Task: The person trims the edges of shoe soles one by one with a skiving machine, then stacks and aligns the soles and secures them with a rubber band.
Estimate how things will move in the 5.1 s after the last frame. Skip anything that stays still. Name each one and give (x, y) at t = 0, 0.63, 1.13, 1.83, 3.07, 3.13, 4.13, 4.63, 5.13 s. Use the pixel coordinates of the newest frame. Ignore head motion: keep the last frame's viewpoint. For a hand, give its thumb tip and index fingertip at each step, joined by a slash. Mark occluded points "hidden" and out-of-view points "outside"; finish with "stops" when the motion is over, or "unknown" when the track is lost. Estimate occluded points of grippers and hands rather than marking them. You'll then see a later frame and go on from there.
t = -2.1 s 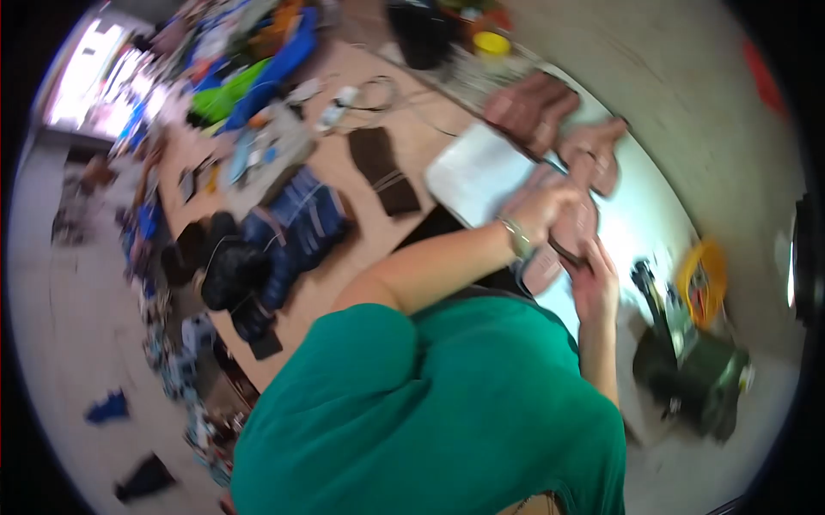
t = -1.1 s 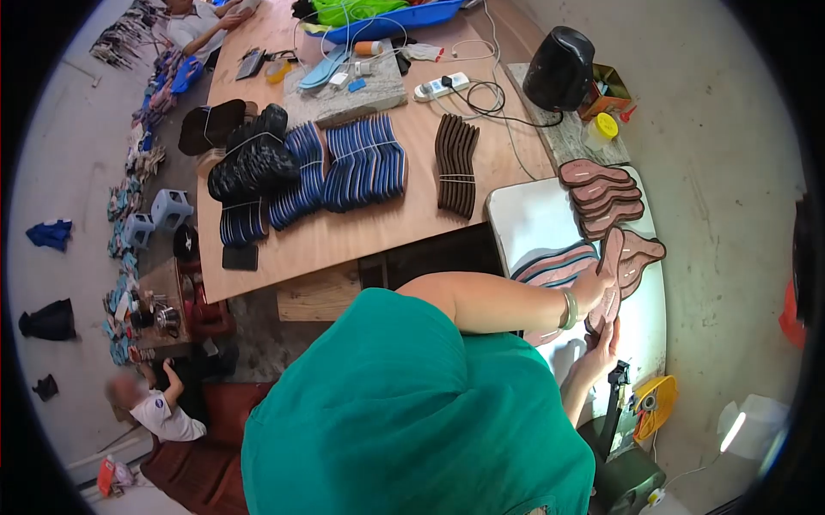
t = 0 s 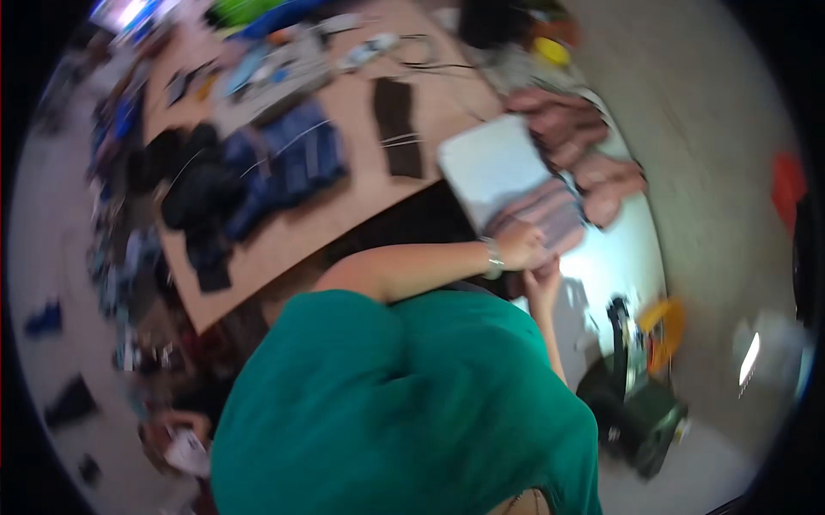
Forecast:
pink shoe sole with brown backing: (554, 241) (557, 228) (590, 274) (633, 326) (638, 303) (637, 303) (604, 331) (616, 340) (628, 327)
left hand: (539, 248)/(538, 244) (556, 253)/(546, 243) (579, 288)/(581, 282) (637, 316)/(639, 312) (641, 321)/(639, 318) (639, 320)/(637, 316) (635, 321)/(634, 305) (642, 312)/(636, 289) (650, 284)/(634, 264)
right hand: (527, 267)/(556, 251) (531, 271)/(564, 247) (570, 294)/(571, 290) (632, 338)/(641, 336) (634, 331)/(622, 329) (634, 332)/(622, 330) (634, 342)/(624, 335) (587, 364)/(580, 353) (615, 362)/(605, 355)

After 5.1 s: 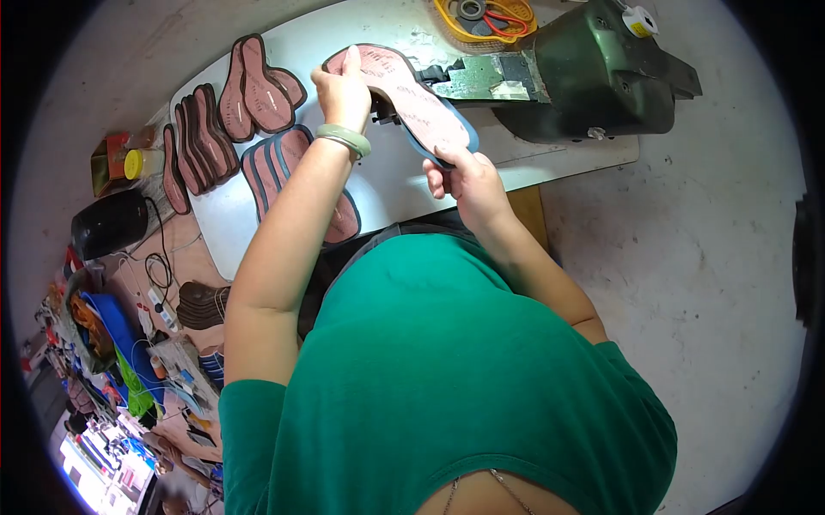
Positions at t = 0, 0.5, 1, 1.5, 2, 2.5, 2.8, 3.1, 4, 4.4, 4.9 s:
pink shoe sole with brown backing: (406, 99) (379, 74) (354, 103) (389, 169) (426, 135) (410, 100) (341, 132) (235, 97) stops
pink shoe sole with brown backing: (318, 184) (318, 184) (318, 184) (318, 184) (318, 184) (318, 184) (318, 184) (318, 184) (316, 193) (308, 183) (346, 144)
left hand: (351, 51)/(332, 68) (405, 83)/(404, 67) (397, 83)/(403, 76) (405, 97)/(401, 77) (402, 75)/(376, 61) (385, 43)/(362, 30) (284, 92)/(286, 92) (254, 200)/(262, 197) (300, 190)/(294, 187) (286, 189)/(282, 181) (351, 168)/(361, 157)
right hand: (442, 148)/(426, 165) (408, 110)/(393, 128) (419, 95)/(407, 119) (393, 185)/(378, 167) (462, 159)/(451, 148) (439, 122)/(431, 114) (352, 145)/(351, 134) (267, 139)/(288, 99) (333, 209)/(334, 186) (331, 191)/(332, 165) (359, 182)/(354, 163)

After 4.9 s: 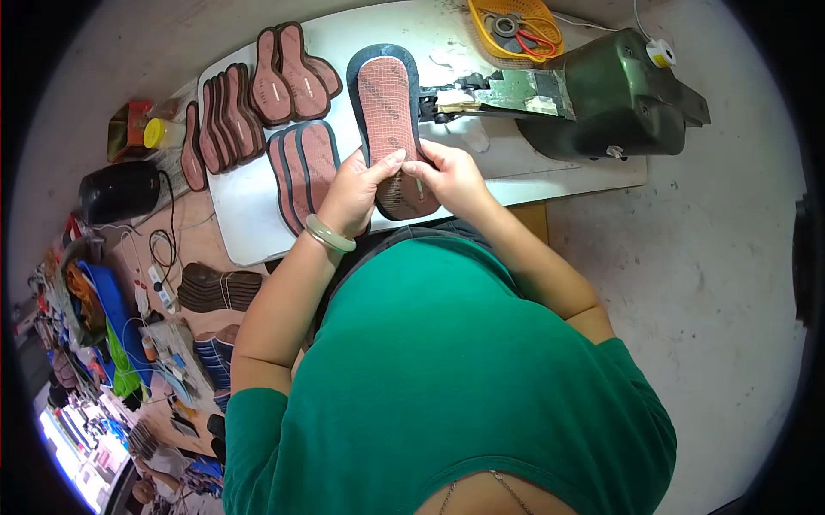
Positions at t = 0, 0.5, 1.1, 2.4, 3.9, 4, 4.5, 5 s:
pink shoe sole with brown backing: (392, 133) (427, 105) (433, 89) (406, 122) (445, 97) (445, 89) (413, 75) (383, 110)
left hand: (395, 156)/(404, 147) (423, 97)/(418, 87) (428, 63)/(429, 72) (433, 91)/(430, 79) (408, 40)/(368, 43) (444, 56)/(409, 20) (445, 77)/(437, 71) (445, 87)/(452, 78)
right hand: (401, 170)/(396, 153) (444, 132)/(454, 98) (451, 138)/(439, 148) (456, 110)/(456, 129) (471, 141)/(456, 155) (464, 132)/(448, 147) (448, 103)/(432, 119) (466, 101)/(454, 122)

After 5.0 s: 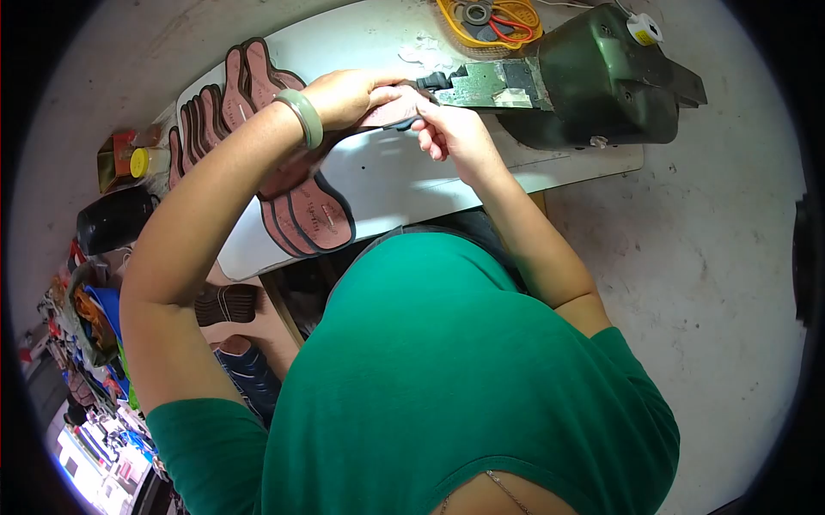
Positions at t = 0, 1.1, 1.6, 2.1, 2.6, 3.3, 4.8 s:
pink shoe sole with brown backing: (346, 122) (423, 136) (415, 104) (269, 85) stops
pink shoe sole with brown backing: (318, 206) (318, 206) (318, 206) (318, 206) (310, 191) (368, 166) (355, 102)
left hand: (399, 94)/(409, 82) (405, 74)/(378, 61) (386, 51)/(364, 42) (254, 199)/(253, 196) (292, 206)/(290, 199) (367, 157)/(381, 156) (387, 89)/(393, 81)
right hand: (424, 105)/(414, 129) (457, 166)/(445, 148) (430, 129)/(422, 115) (257, 129)/(277, 104) (311, 241)/(297, 182) (380, 184)/(381, 151) (409, 104)/(406, 126)

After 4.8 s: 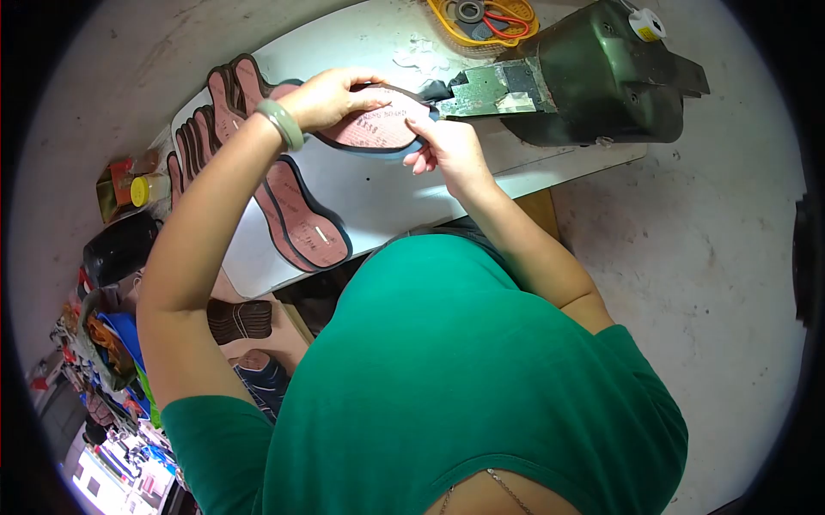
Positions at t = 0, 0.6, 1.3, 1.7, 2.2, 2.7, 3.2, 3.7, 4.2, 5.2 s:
pink shoe sole with brown backing: (355, 118) (375, 153) (417, 165) (422, 140) (407, 111) (376, 93) (346, 134) (419, 191) (421, 139) (283, 229)
left hand: (386, 104)/(392, 95) (388, 120)/(381, 106) (396, 120)/(369, 112) (379, 98)/(351, 107) (385, 66)/(328, 44) (403, 97)/(397, 87) (398, 109)/(404, 96) (412, 125)/(400, 106) (398, 76)/(373, 62) (264, 235)/(295, 208)
right hand: (411, 119)/(409, 142) (421, 131)/(426, 152) (438, 194)/(416, 196) (451, 221)/(432, 231) (436, 161)/(422, 176) (408, 129)/(395, 149) (427, 119)/(418, 144) (432, 210)/(417, 196) (448, 158)/(437, 149) (328, 221)/(322, 203)

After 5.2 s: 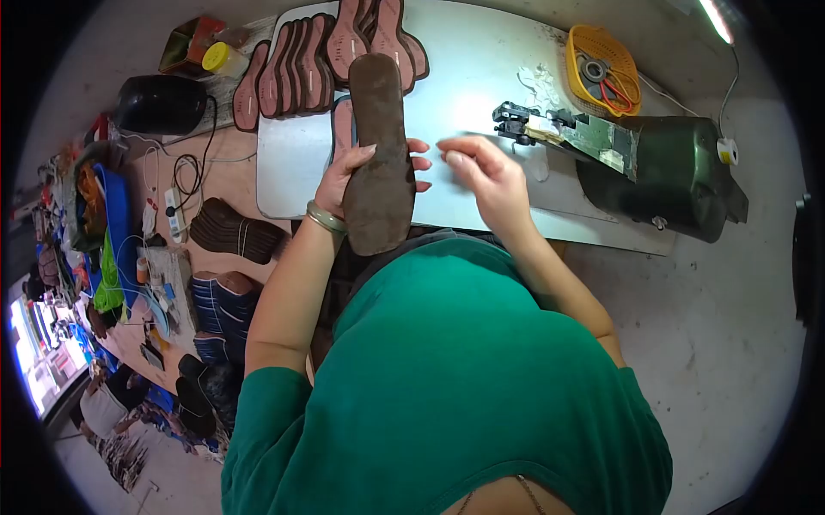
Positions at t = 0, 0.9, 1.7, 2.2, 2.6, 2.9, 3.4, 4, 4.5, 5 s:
pink shoe sole with brown backing: (379, 154) (370, 217) (359, 227) (361, 216) (346, 208) (357, 222) (355, 275) (379, 256) (390, 218) (380, 205)
left hand: (372, 145)/(414, 139) (391, 223)/(349, 146) (369, 247)/(335, 188) (371, 241)/(346, 181) (358, 212)/(348, 158) (372, 213)/(366, 155) (381, 239)/(401, 243) (410, 231)/(421, 236) (412, 216)/(403, 144) (403, 208)/(395, 138)
right hand: (447, 165)/(443, 149) (379, 184)/(383, 154) (372, 209)/(379, 173) (375, 197)/(379, 162) (386, 182)/(386, 150) (406, 167)/(407, 132) (407, 204)/(395, 198) (439, 186)/(427, 179) (416, 192)/(416, 183) (419, 194)/(423, 199)

